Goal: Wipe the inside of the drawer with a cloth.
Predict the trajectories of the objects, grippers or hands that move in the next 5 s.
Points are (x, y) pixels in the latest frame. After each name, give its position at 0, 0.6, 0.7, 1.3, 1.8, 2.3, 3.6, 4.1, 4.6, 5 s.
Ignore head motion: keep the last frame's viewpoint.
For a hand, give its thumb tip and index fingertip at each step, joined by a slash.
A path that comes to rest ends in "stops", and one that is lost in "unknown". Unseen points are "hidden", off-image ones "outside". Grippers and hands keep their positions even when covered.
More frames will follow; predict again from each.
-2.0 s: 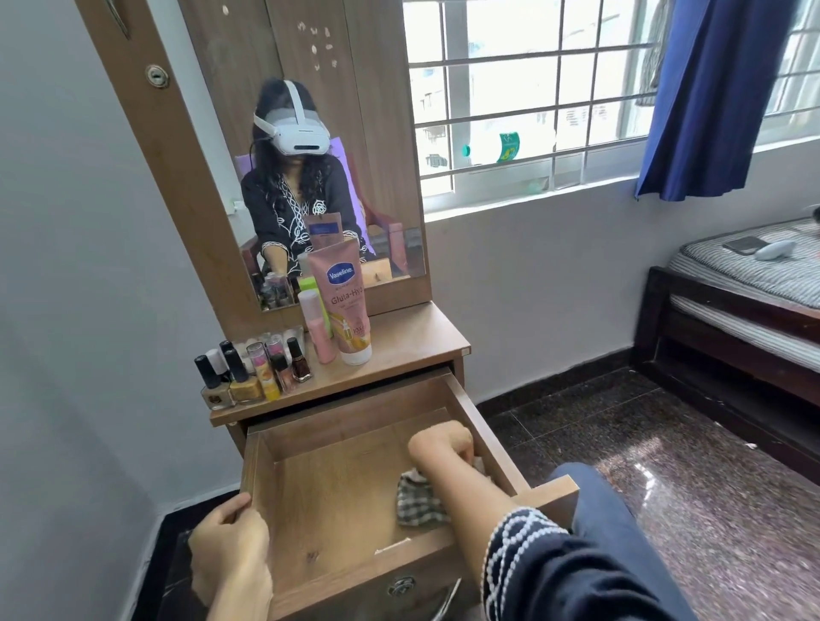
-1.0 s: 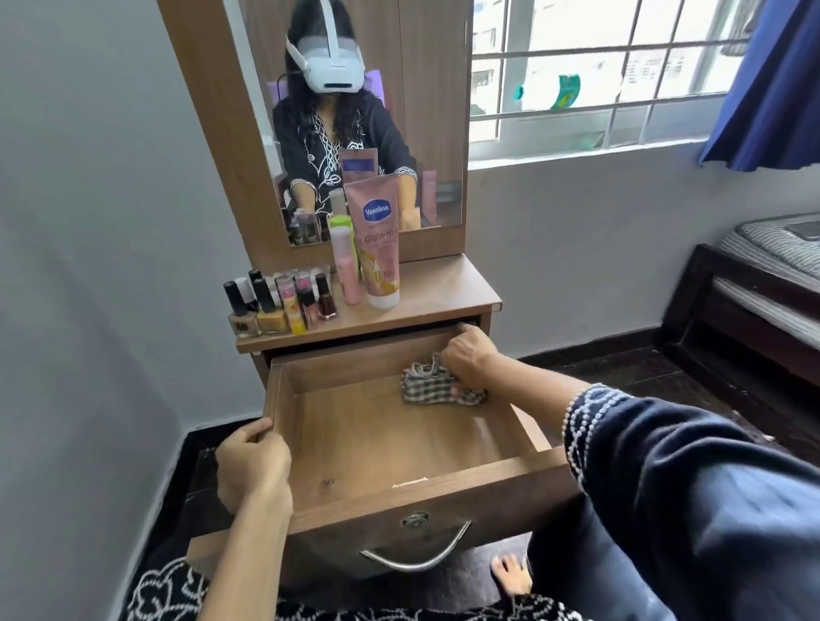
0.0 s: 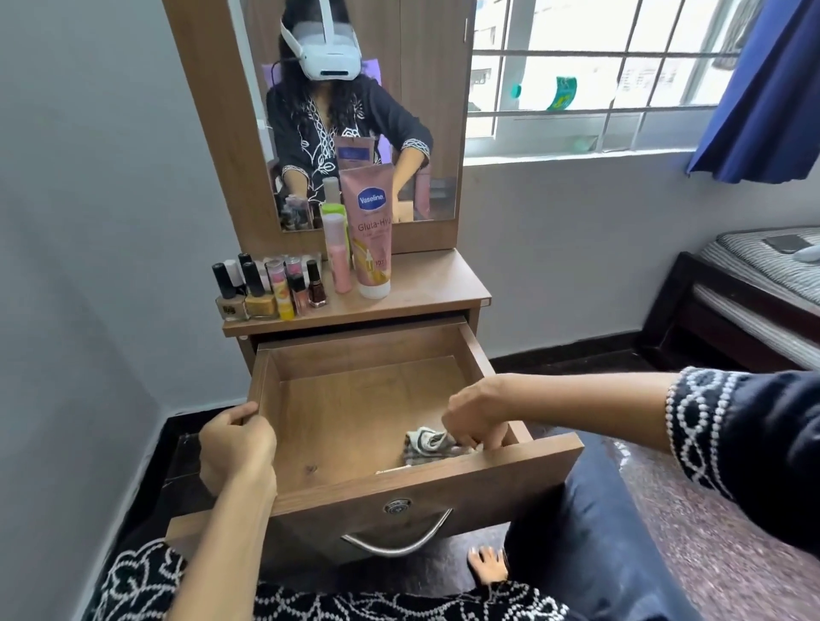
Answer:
green and white checked cloth: (438, 447) (388, 429) (397, 451) (330, 446) (400, 455) (430, 378) (414, 456) (428, 373) (415, 450) (322, 475)
right hand: (488, 437)/(477, 442) (400, 442)/(377, 411) (423, 451)/(393, 442) (336, 451)/(313, 416) (411, 446)/(404, 460) (432, 368)/(413, 363) (426, 448)/(399, 448) (430, 366)/(418, 352) (427, 454)/(394, 426) (302, 476)/(290, 445)

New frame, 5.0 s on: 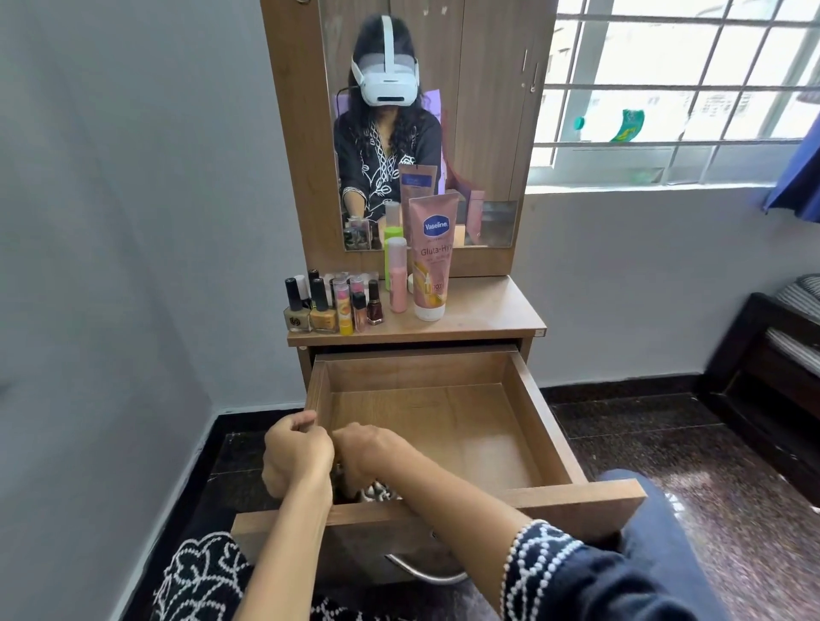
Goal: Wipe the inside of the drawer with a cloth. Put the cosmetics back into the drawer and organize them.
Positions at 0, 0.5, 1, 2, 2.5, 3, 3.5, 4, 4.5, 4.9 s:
green and white checked cloth: (369, 490) (495, 439) (419, 434) (391, 424) (396, 420) (393, 426) (428, 421) (475, 378) (520, 297) (500, 271)
left hand: (305, 432)/(312, 410) (301, 432)/(308, 412) (399, 401)/(403, 424) (364, 376)/(388, 391) (371, 376)/(388, 388) (365, 381)/(371, 375) (412, 414)/(402, 377) (449, 397)/(441, 347) (488, 318)/(484, 275) (493, 286)/(474, 269)
right hand: (351, 488)/(340, 456) (498, 406)/(497, 400) (411, 419)/(417, 406) (398, 375)/(408, 407) (423, 373)/(419, 392) (381, 394)/(379, 412) (443, 385)/(427, 398) (461, 356)/(464, 372) (527, 312)/(515, 301) (494, 290)/(493, 277)

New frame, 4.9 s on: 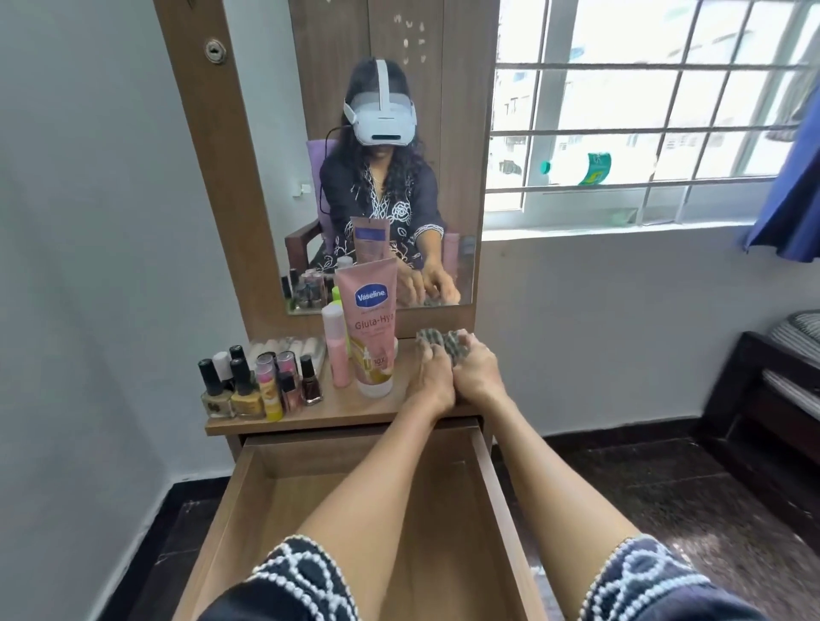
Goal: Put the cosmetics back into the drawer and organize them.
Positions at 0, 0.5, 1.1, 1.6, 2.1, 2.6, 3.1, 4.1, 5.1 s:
green and white checked cloth: (443, 346) (445, 345) (447, 363) stops
pink Vaseline lotion tube: (372, 328) (372, 328) (372, 328) (373, 322) (376, 324) (408, 397) (442, 487) (451, 536) (449, 553)
left hand: (448, 353)/(429, 332) (442, 367)/(440, 354) (361, 356)/(352, 318) (360, 346)/(339, 296) (363, 351)/(356, 310) (408, 445)/(365, 380) (470, 564)/(417, 465) (458, 611)/(459, 568) (464, 595)/(457, 612)
right hand: (450, 356)/(450, 339) (457, 361)/(465, 347) (436, 342)/(438, 295) (391, 337)/(415, 306) (382, 363)/(392, 324) (415, 442)/(431, 390) (447, 532)/(467, 476) (461, 573)/(456, 541) (471, 552)/(462, 534)

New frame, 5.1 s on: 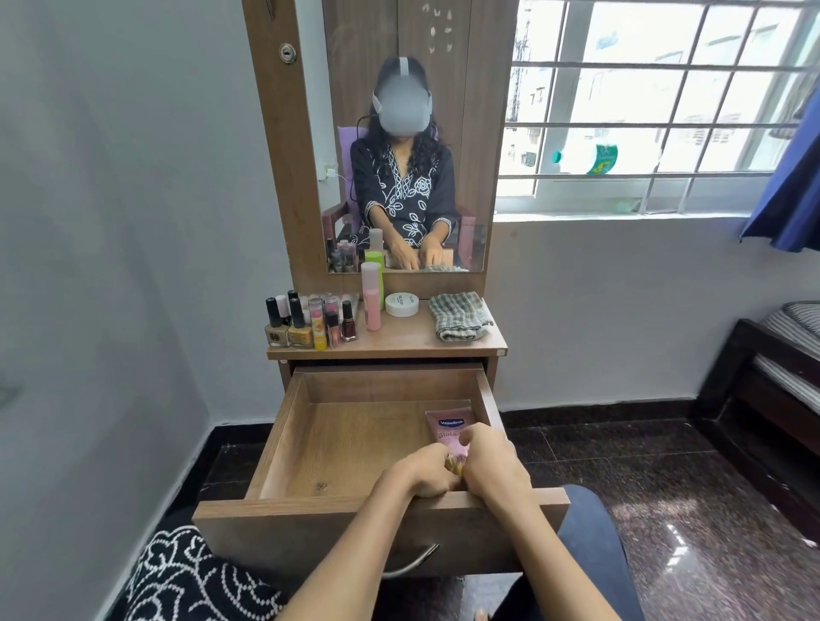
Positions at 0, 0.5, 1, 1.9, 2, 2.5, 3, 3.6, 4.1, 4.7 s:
small pink bottle with pale cap: (372, 297) (372, 297) (372, 297) (373, 291) (373, 290) (384, 320) (395, 403) (407, 420) stops
left hand: (463, 477)/(457, 487) (445, 436)/(447, 441) (386, 363)/(392, 345) (376, 314)/(370, 298) (375, 311)/(377, 299) (390, 318)/(378, 291) (393, 391)/(387, 389) (408, 442)/(409, 417) (410, 440)/(405, 428) (403, 442)/(398, 428)
right hand: (470, 445)/(464, 436) (471, 438)/(454, 433) (432, 368)/(409, 351) (380, 300)/(374, 292) (379, 301)/(373, 289) (390, 325)/(390, 310) (391, 428)/(392, 391) (402, 438)/(403, 413) (412, 438)/(405, 424) (408, 442)/(402, 426)

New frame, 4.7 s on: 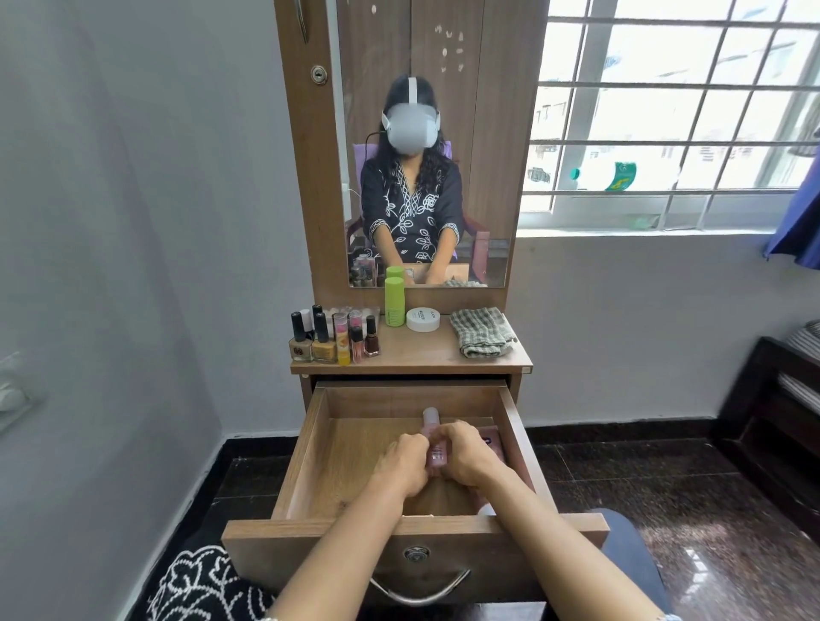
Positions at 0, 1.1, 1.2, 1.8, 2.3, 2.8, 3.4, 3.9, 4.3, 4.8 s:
lime green bottle: (395, 301) (395, 301) (396, 300) (400, 298) (406, 284) (402, 275) (395, 342) (405, 458) (409, 479) (411, 487)
round white nail polish remover tub: (423, 319) (423, 319) (423, 319) (414, 319) (417, 320) (424, 319) (454, 384) (442, 460) (443, 483) (443, 490)
left hand: (428, 462)/(421, 447) (410, 322)/(406, 282) (406, 295)/(392, 249) (401, 316)/(401, 268) (398, 299)/(403, 274) (400, 293)/(404, 272) (397, 325)/(384, 301) (402, 436)/(396, 407) (409, 459)/(406, 437) (415, 471)/(411, 460)
right hand: (433, 462)/(426, 445) (441, 344)/(425, 341) (442, 329)/(428, 316) (414, 329)/(419, 301) (410, 328)/(424, 315) (416, 324)/(431, 311) (438, 403)/(450, 358) (432, 495)/(430, 434) (431, 504)/(425, 459) (442, 502)/(425, 465)

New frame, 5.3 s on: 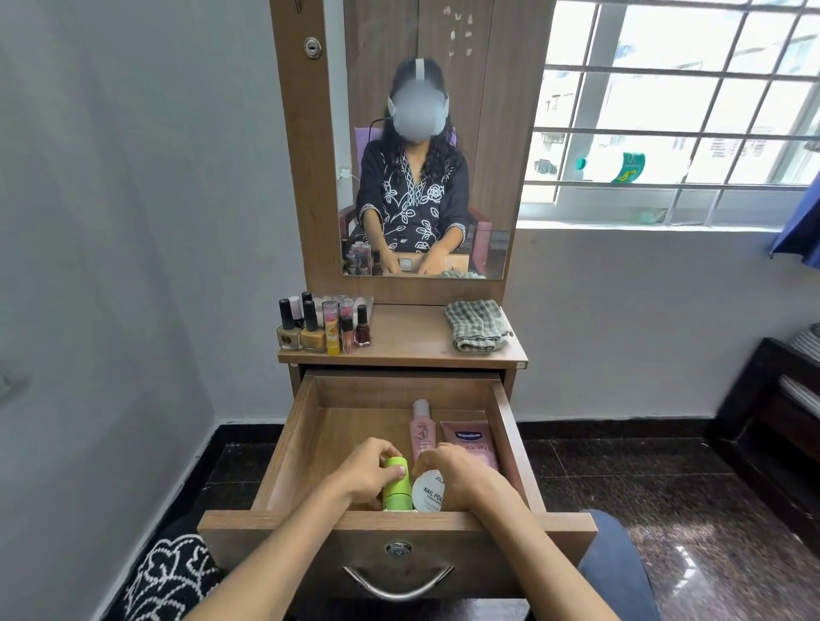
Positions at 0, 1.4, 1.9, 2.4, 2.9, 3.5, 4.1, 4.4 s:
left hand: (402, 466)/(399, 457) (408, 461)/(403, 454) (404, 454)/(397, 453) (392, 443)/(389, 449) (366, 414)/(373, 420) (339, 320)/(329, 279) (332, 321)/(331, 302) (327, 323)/(328, 309)
right hand: (435, 497)/(412, 467) (434, 495)/(417, 472) (424, 501)/(417, 446) (434, 478)/(417, 444) (431, 441)/(415, 435) (348, 334)/(343, 298) (346, 327)/(344, 319) (346, 334)/(342, 324)

